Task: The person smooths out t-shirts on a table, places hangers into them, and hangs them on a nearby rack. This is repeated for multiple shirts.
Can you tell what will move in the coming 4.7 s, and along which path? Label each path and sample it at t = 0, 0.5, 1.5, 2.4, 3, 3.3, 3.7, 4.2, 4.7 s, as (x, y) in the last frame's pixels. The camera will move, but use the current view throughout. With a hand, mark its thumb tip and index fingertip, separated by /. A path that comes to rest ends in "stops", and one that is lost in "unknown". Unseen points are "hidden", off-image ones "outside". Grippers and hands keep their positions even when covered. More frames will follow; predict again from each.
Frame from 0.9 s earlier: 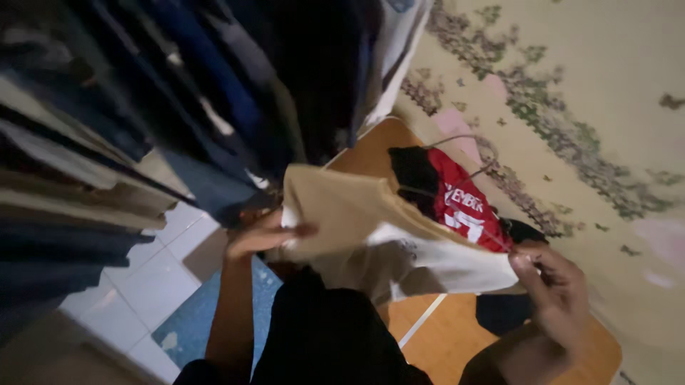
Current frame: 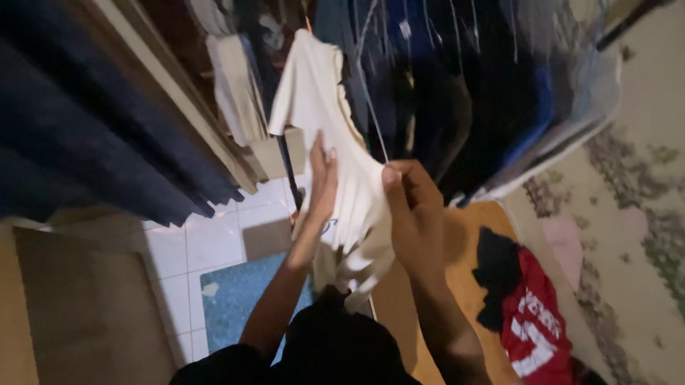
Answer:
white t-shirt: (342, 192) (324, 121) (380, 129) hidden hidden hidden hidden hidden hidden
wire hanger: (369, 102) (324, 23) hidden hidden hidden hidden hidden hidden hidden
red jersey with white number: (535, 326) (535, 326) (535, 326) (547, 344) outside outside outside outside outside
black t-shirt with white lettering: (496, 276) (496, 276) (496, 276) (496, 276) (529, 311) (519, 330) (529, 327) (501, 349) (500, 338)
left hand: (332, 152)/(317, 132) (327, 135)/(328, 118) (425, 267)/(426, 262) (504, 345)/(521, 337) (514, 332)/(518, 327) (510, 318)/(507, 308) (507, 359)/(519, 351) (511, 321)/(515, 312) (518, 341)/(527, 315)
right hand: (389, 175)/(380, 179) (335, 86)/(333, 89) (467, 273)/(480, 258) (543, 382)/outside outside outside outside outside outside

